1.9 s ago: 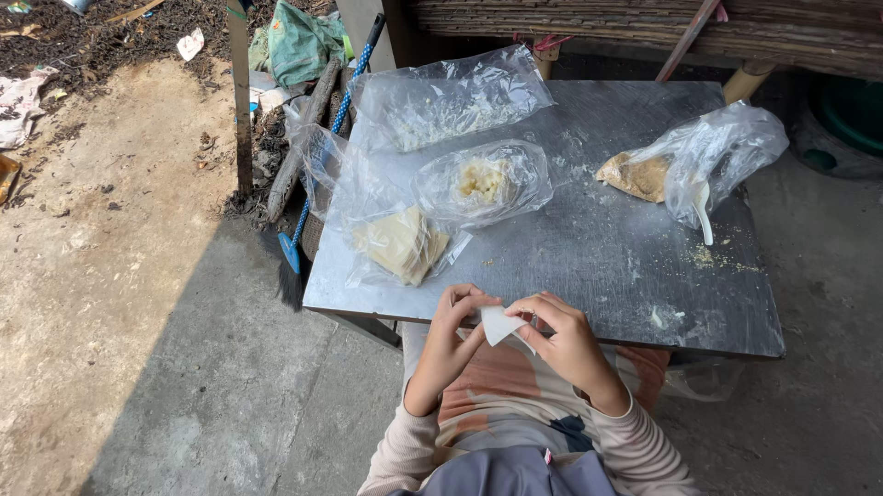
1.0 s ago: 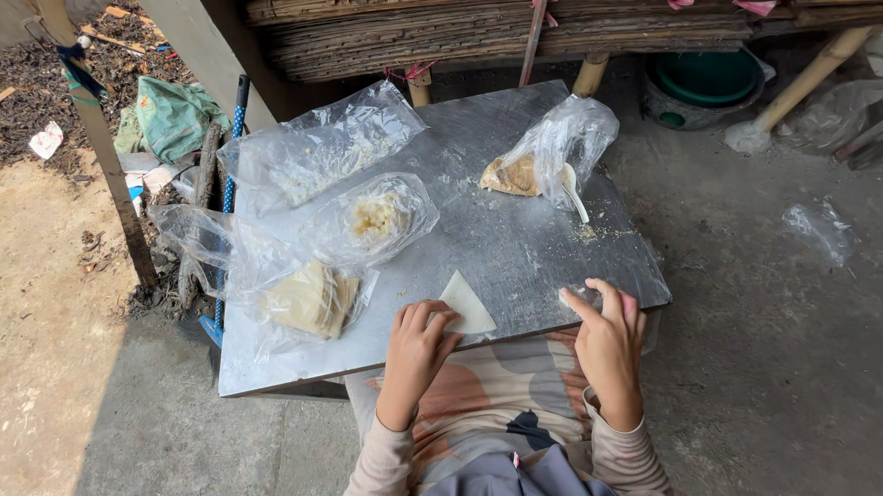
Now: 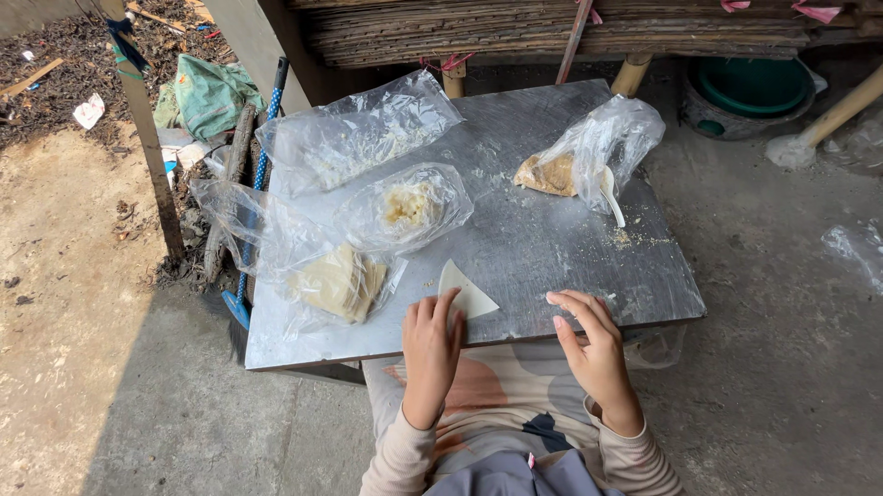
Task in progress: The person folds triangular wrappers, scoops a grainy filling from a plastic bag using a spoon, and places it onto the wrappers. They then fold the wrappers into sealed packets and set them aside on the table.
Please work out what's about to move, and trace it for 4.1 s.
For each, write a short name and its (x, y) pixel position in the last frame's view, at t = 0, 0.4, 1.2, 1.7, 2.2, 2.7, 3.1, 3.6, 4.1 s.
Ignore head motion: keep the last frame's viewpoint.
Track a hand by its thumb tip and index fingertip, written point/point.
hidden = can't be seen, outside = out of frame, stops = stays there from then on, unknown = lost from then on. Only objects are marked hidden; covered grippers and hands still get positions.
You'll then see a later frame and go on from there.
thin white triangular wrapper: (464, 293) (478, 318) (482, 312) (487, 303) (482, 306) (484, 308) (484, 306) (482, 304) (499, 304)
white plastic spoon: (611, 196) (611, 196) (611, 196) (611, 196) (611, 196) (611, 196) (611, 196) (611, 196) (619, 179)
left hand: (457, 313)/(454, 289) (484, 365)/(475, 324) (468, 322)/(464, 317) (486, 339)/(484, 321) (476, 340)/(480, 322) (475, 340)/(479, 323) (475, 339)/(479, 323) (477, 335)/(476, 319) (501, 337)/(499, 329)
right hand: (556, 317)/(552, 296) (513, 346)/(511, 313) (555, 323)/(531, 300) (529, 302)/(487, 284) (522, 297)/(481, 279) (524, 302)/(475, 288) (528, 270)/(499, 241) (581, 233)/(568, 200) (625, 190)/(624, 180)

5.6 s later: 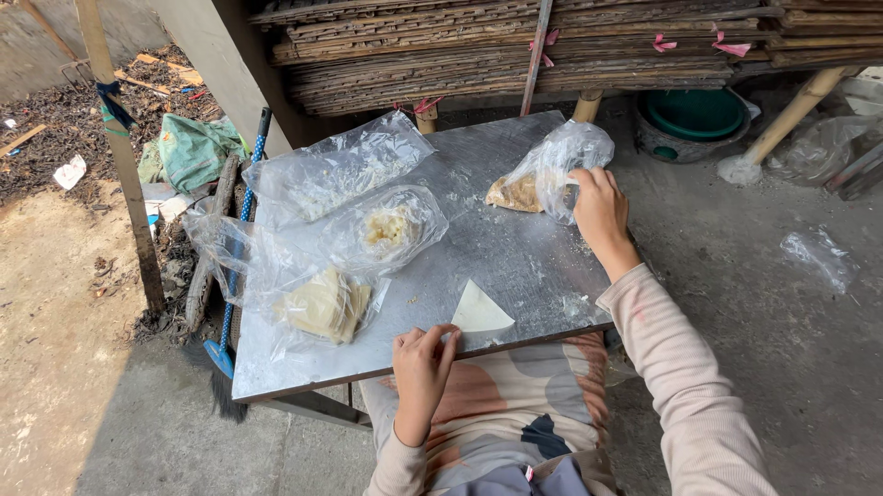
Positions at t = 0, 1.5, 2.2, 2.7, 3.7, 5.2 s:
white plastic spoon: (564, 182) (565, 185) (591, 184) (525, 302) (511, 309) (598, 219)
left hand: (458, 334)/(455, 331) (460, 339)/(460, 333) (460, 340)/(462, 332) (461, 339)/(464, 331) (465, 342)/(465, 334) (473, 344)/(481, 324)
right hand: (582, 192)/(573, 180) (581, 186)/(573, 181) (621, 187)/(609, 182) (555, 301)/(542, 296) (541, 318)/(530, 309) (634, 230)/(622, 222)

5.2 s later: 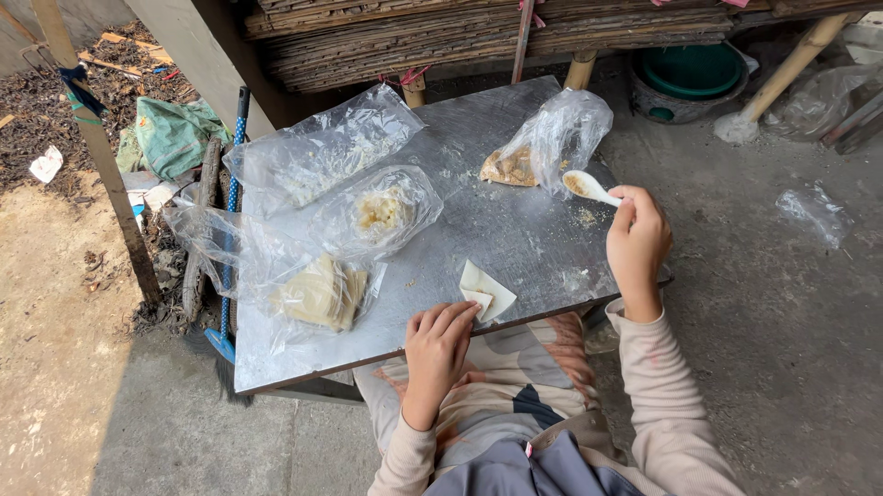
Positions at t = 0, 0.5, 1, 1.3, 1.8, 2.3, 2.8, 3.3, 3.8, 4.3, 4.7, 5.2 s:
thin white triangular wrapper: (484, 292) (485, 292) (480, 290) (480, 290) (481, 291) (477, 289) (475, 283) (474, 280) (474, 281) (468, 279) stops
white plastic spoon: (593, 190) (560, 169) stops
left hand: (469, 325)/(477, 304) (473, 323)/(475, 312) (488, 332)/(482, 307) (484, 328)/(479, 309) (481, 327)/(476, 313) (474, 309)/(468, 306) (464, 283)/(458, 286) (465, 282)/(461, 275) (472, 298)/(466, 293) (465, 293)/(465, 289) (467, 294)/(464, 289) (457, 298)/(461, 290)
right hand: (630, 200)/(617, 192) (584, 184)/(573, 161) (523, 316)/(500, 299) (514, 313)/(500, 297) (506, 319)/(495, 298) (494, 325)/(491, 302) (484, 285)/(487, 281) (478, 282)/(484, 277) (479, 283)/(488, 254) (477, 287)/(480, 282) (475, 279)/(476, 279) (475, 283)/(475, 276)

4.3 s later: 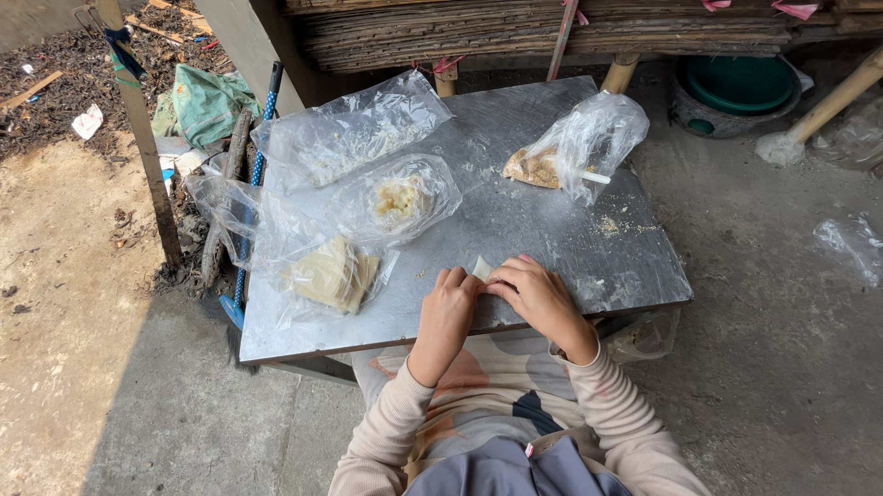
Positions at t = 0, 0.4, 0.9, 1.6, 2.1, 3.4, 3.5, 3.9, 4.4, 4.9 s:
thin white triangular wrapper: (481, 277) (481, 273) (480, 272) (478, 270) (475, 266) (475, 270) (476, 271) (475, 266) (475, 263) (474, 252)
left hand: (477, 291)/(477, 286) (478, 292)/(476, 286) (468, 294)/(473, 286) (465, 291)/(470, 284) (466, 290)/(470, 277) (473, 282)/(471, 259) (473, 283)/(471, 260) (474, 283)/(470, 256) (473, 284)/(470, 255) (472, 269)/(465, 240)
right hand: (490, 286)/(493, 281) (488, 278)/(489, 277) (488, 281)/(488, 275) (486, 284)/(484, 271) (489, 282)/(480, 266) (491, 273)/(482, 259) (491, 275)/(482, 260) (488, 269)/(479, 252) (489, 265)/(477, 252) (500, 265)/(479, 238)

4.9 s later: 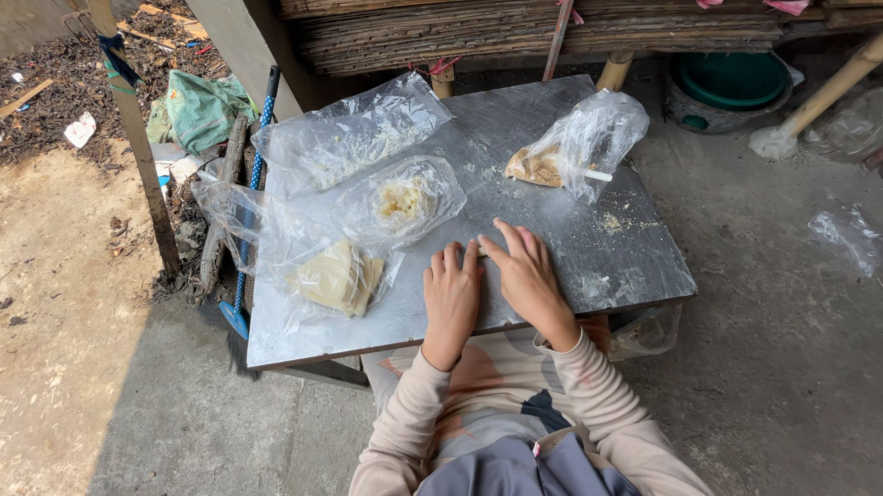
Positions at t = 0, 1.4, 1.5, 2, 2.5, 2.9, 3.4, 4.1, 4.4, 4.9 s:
thin white triangular wrapper: (480, 251) (743, 281) (716, 300) hidden hidden hidden hidden hidden hidden hidden
clear plastic bag of wrappers: (328, 273) (328, 273) (328, 273) (328, 273) (338, 271) (343, 301) (332, 306) (343, 310) stops
left hand: (478, 268)/(471, 240) (352, 324)/(353, 312) (331, 328)/(332, 315) (323, 328)/(323, 318) (343, 316)/(330, 310) (355, 349)/(345, 332) (281, 364)/(304, 358) (325, 333)/(315, 320) (319, 324)/(315, 319) (326, 329)/(326, 310)
right hand: (506, 264)/(485, 237) (755, 282)/(762, 276) (727, 292)/(733, 291) (677, 304)/(674, 293) (712, 292)/(715, 280) (462, 307)/(452, 288) (447, 310)/(437, 287) (444, 313)/(435, 296) stops

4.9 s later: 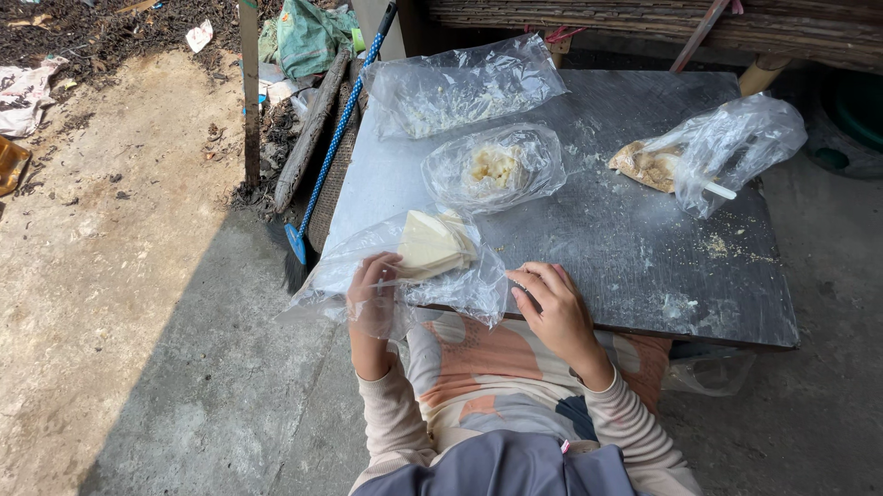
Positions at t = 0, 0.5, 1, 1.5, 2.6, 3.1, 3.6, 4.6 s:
clear plastic bag of wrappers: (418, 259) (431, 262) (431, 265) (416, 257) (395, 226) (399, 209) (393, 222) (397, 232)
small stack of triangular wrappers: hidden hidden (435, 243) (381, 265) (489, 248) (568, 250) (550, 228) (505, 272)
left hand: (394, 275)/(398, 257) (426, 281)/(431, 254) (419, 269)/(417, 255) (367, 315)/(369, 283) (426, 282)/(392, 238) (375, 240)/(364, 225) (348, 228)/(337, 212) (491, 292)/(491, 286)
right hand: (515, 292)/(510, 273) (519, 292)/(512, 270) (531, 285)/(535, 258) (442, 310)/(429, 273) (500, 258)/(502, 238) (577, 238)/(578, 224) (541, 250)/(546, 235) (520, 296)/(518, 285)

